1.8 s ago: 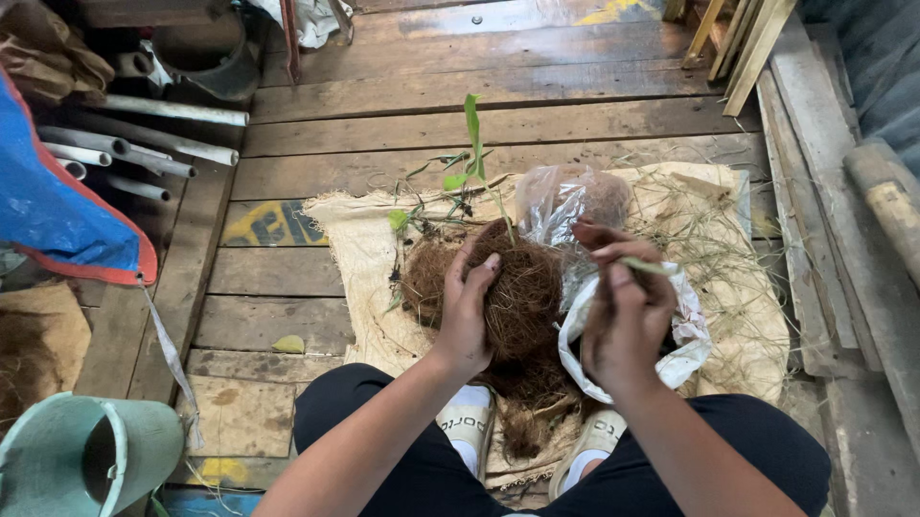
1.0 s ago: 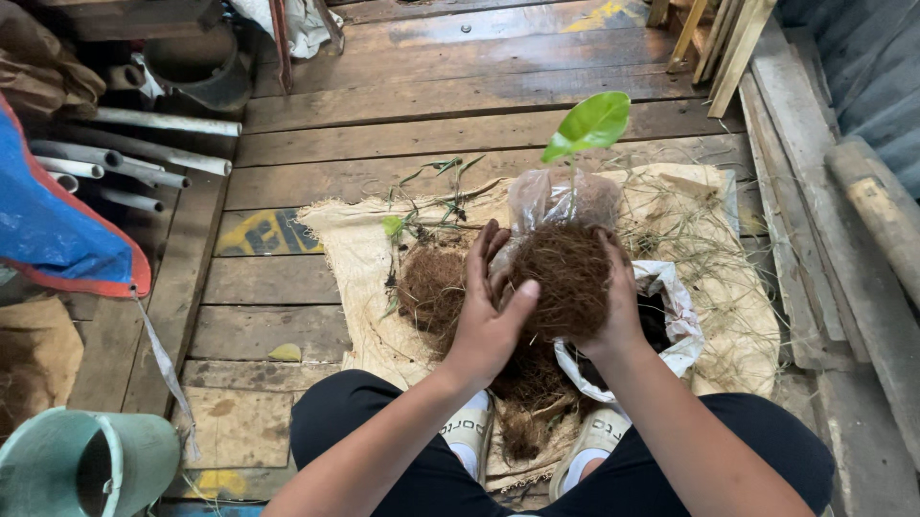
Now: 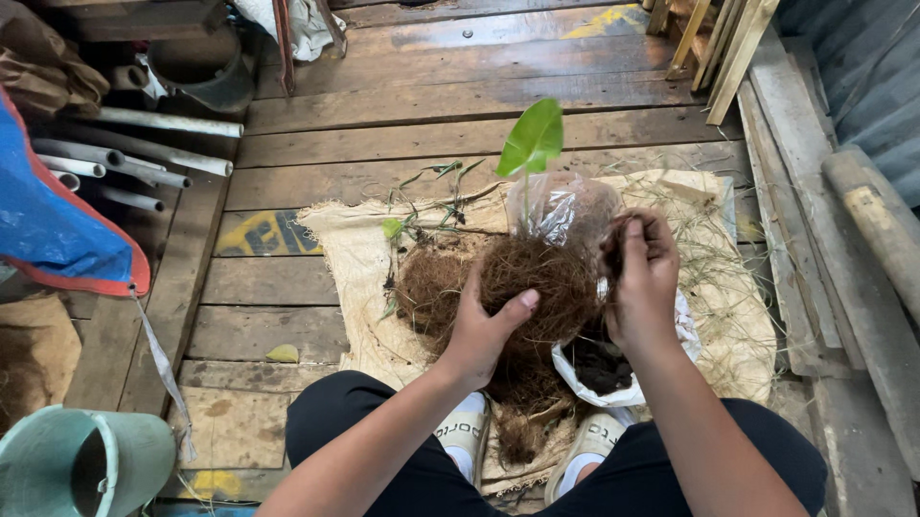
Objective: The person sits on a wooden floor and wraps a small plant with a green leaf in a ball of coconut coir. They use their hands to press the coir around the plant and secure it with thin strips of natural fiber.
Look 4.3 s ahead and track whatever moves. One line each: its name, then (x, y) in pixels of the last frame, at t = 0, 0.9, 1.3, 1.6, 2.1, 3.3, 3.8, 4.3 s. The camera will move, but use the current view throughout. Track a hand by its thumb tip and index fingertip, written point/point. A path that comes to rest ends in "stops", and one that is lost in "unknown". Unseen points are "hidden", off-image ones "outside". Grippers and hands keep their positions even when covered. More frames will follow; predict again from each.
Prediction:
coir ball with green-leafed plant: (536, 289) (531, 290) (516, 292) (510, 283) (512, 281) (486, 265) (498, 270) (504, 269)
thin pale green fiber strip: hidden (567, 245) (517, 262) (508, 268) (508, 257) (498, 265) (504, 283) (503, 272)
left hand: (532, 296)/(502, 248) (481, 297)/(508, 244) (485, 267)/(471, 239) (498, 270)/(498, 249) (506, 275)/(501, 253) (496, 266)/(462, 233) (506, 277)/(474, 242) (515, 285)/(480, 243)
right hand: (630, 223)/(621, 231) (560, 263)/(576, 269) (523, 288)/(539, 274) (526, 283)/(534, 266) (526, 289)/(521, 271) (519, 299)/(518, 307) (523, 295)/(528, 314) (523, 293)/(523, 308)

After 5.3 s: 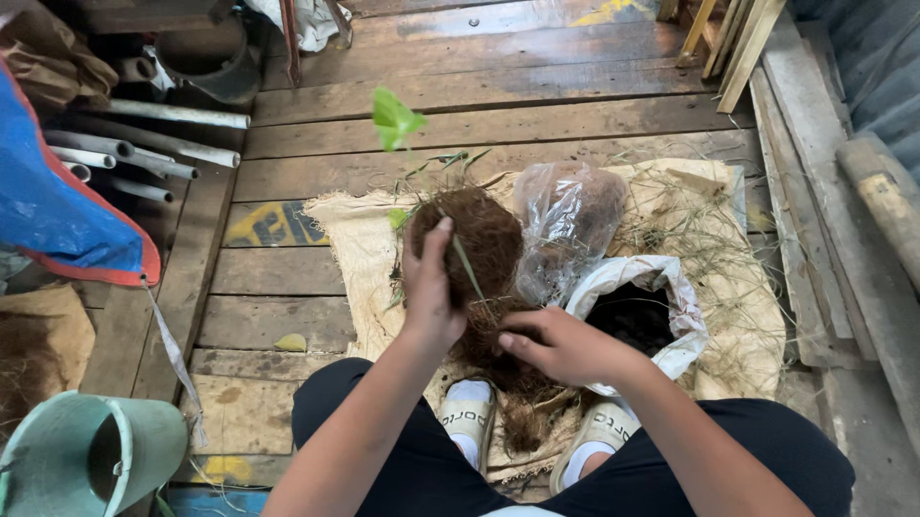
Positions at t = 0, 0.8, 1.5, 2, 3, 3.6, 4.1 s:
coir ball with green-leafed plant: (469, 244) (515, 273) (543, 334) (519, 295) (492, 267) (471, 237) (489, 247)
thin pale green fiber strip: (469, 270) (493, 292) (522, 348) (524, 320) (489, 262) (475, 257) (485, 271)
left hand: (447, 223)/(438, 211) (477, 251)/(495, 247) (542, 313)/(547, 284) (525, 289)/(512, 258) (473, 239)/(468, 238) (467, 233)/(444, 221) (466, 232)/(469, 242)
right hand: (503, 342)/(501, 339) (564, 291)/(546, 266) (586, 288)/(591, 279) (557, 293)/(563, 308) (517, 314)/(501, 284) (506, 321)/(499, 287) (536, 322)/(520, 313)

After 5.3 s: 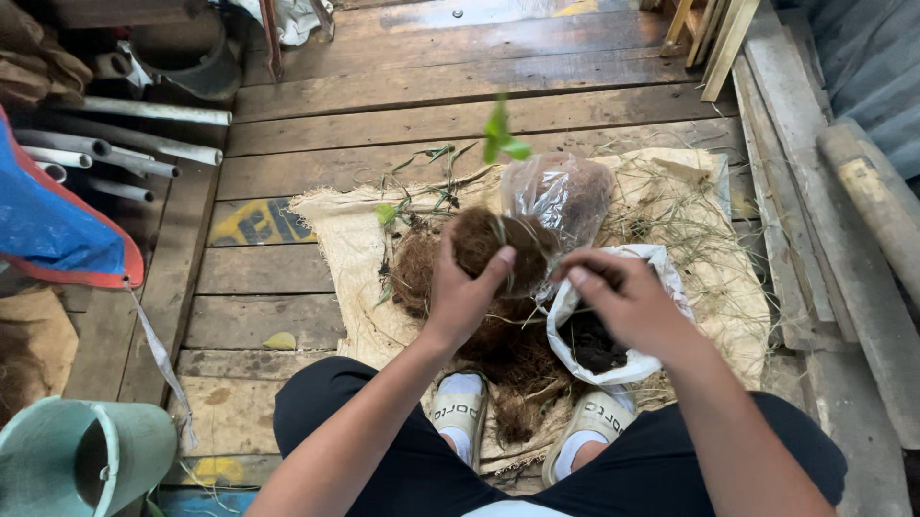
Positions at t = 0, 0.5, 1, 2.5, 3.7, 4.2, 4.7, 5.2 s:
coir ball with green-leafed plant: (502, 251) (496, 238) (497, 234) (511, 240) (531, 266) (517, 256) (505, 250) (515, 248)
thin pale green fiber strip: (509, 244) (491, 241) (499, 238) (512, 245) (534, 260) (526, 250) (524, 241) (527, 241)
left hand: (512, 258)/(478, 221) (462, 231)/(490, 237) (488, 241)/(483, 232) (500, 250)/(489, 242) (518, 276)/(506, 261) (514, 258)/(500, 242) (510, 251)/(459, 228) (503, 249)/(495, 243)
right hand: (571, 275)/(553, 274) (516, 313)/(504, 293) (530, 306)/(523, 290) (508, 311)/(511, 306) (539, 296)/(520, 289) (614, 231)/(622, 234) (532, 311)/(533, 294) (524, 305)/(526, 292)

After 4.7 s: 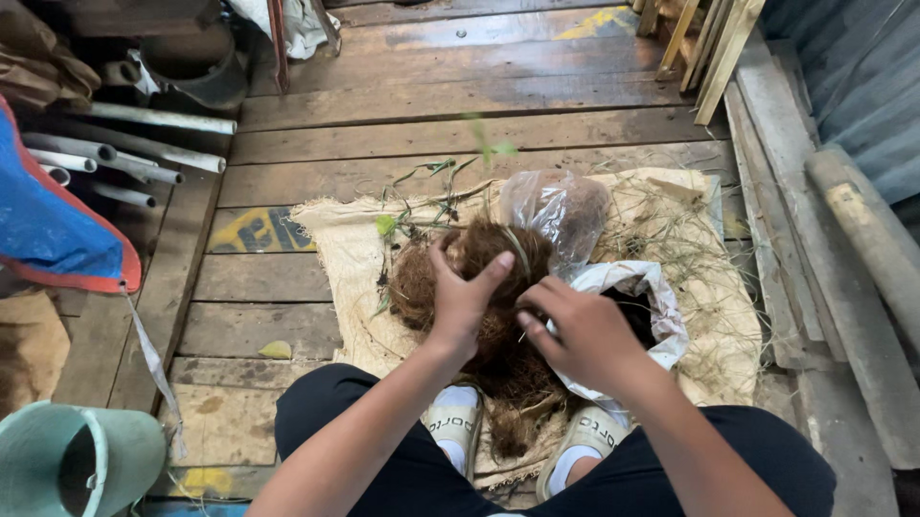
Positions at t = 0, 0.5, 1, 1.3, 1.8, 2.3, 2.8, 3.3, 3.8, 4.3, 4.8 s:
coir ball with green-leafed plant: (500, 263) (510, 261) (511, 257) (506, 265) (519, 282) (536, 333) (507, 262) (470, 247) (513, 269) (552, 348) (556, 350)
thin pale green fiber strip: (519, 254) (521, 254) (518, 260) (510, 269) (543, 307) (553, 335) (503, 264) (474, 248) (523, 269) (559, 354) (550, 356)
left hand: (505, 263)/(455, 241) (498, 262)/(490, 256) (517, 279)/(470, 242) (523, 287)/(482, 246) (523, 313)/(506, 250) (518, 361)/(537, 294) (472, 259)/(492, 260) (453, 247)/(450, 247) (511, 287)/(488, 240) (532, 369)/(549, 302) (527, 376)/(549, 299)
right hand: (526, 322)/(527, 305) (519, 316)/(521, 303) (523, 314)/(523, 303) (528, 324)/(527, 312) (635, 312)/(634, 317) (659, 276)/(663, 280) (530, 288)/(520, 282) (502, 337)/(500, 324) (631, 314)/(623, 311) (714, 267)/(702, 256) (554, 263)/(548, 270)

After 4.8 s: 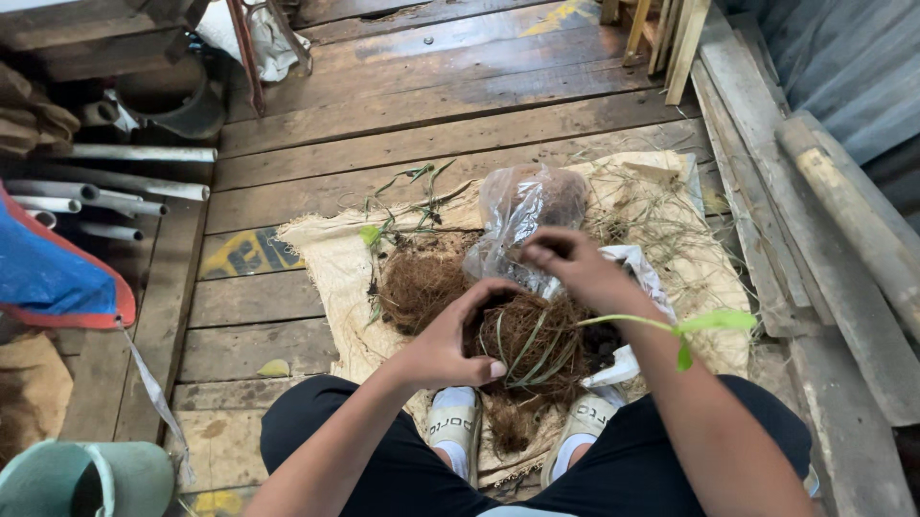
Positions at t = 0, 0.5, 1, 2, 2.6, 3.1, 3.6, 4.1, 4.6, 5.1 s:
coir ball with green-leafed plant: (529, 342) (534, 355) (523, 333) (452, 256) (443, 242) (440, 244) (517, 323) (442, 246) (467, 265) (523, 322)
thin pale green fiber strip: (533, 349) (540, 360) (533, 336) (461, 250) (450, 235) (452, 235) (525, 327) (458, 242) (486, 259) (531, 326)
left hand: (500, 370)/(521, 293) (503, 371)/(530, 305) (501, 352)/(507, 279) (437, 262)/(431, 250) (431, 251)/(422, 240) (459, 271)/(419, 234) (499, 358)/(500, 277) (443, 273)/(406, 229) (482, 291)/(447, 235) (508, 350)/(493, 264)
right hand: (528, 257)/(524, 264) (558, 216)/(551, 225) (493, 301)/(486, 288) (500, 293)/(499, 278) (481, 318)/(475, 309) (531, 289)/(527, 295) (572, 234)/(570, 237) (503, 300)/(504, 293) (585, 285)/(581, 298) (555, 258)/(555, 264)

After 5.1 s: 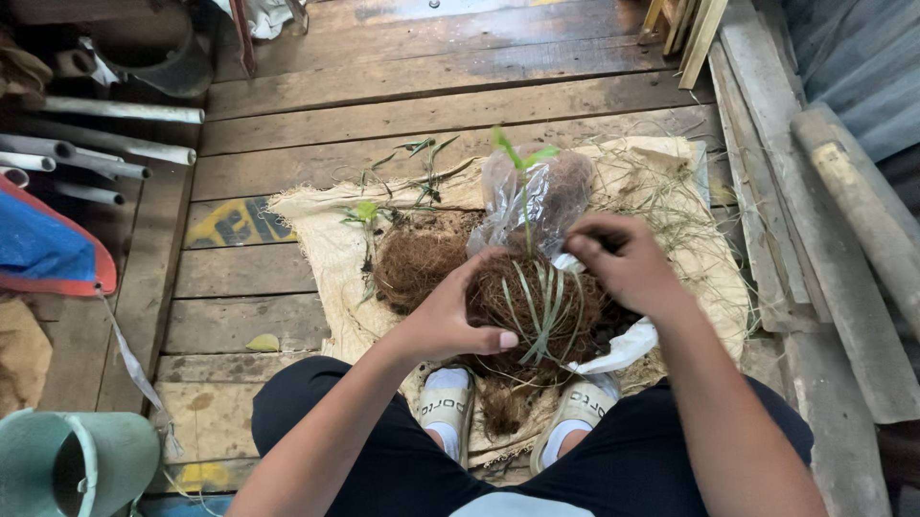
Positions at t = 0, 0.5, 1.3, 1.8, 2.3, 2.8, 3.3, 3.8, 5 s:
coir ball with green-leafed plant: (533, 309) (488, 251) (498, 261) (532, 305) (554, 380) (517, 290) (451, 230) (436, 240) (513, 311)
thin pale green fiber strip: (539, 312) (504, 243) (523, 275) (553, 314) (572, 376) (523, 293) (454, 229) (432, 237) (519, 315)
left hand: (518, 338)/(503, 246) (492, 282)/(470, 221) (526, 302)/(490, 227) (535, 349)/(527, 266) (527, 426)/(567, 318) (496, 330)/(502, 246) (428, 239)/(419, 218) (391, 239)/(415, 232) (501, 305)/(500, 249)
right hand: (569, 243)/(567, 248) (511, 278)/(505, 274) (586, 333)/(585, 333) (626, 291)/(628, 277) (628, 281)/(628, 273) (545, 237)/(546, 241) (503, 296)/(501, 282) (489, 313)/(489, 299) (538, 262)/(571, 251)

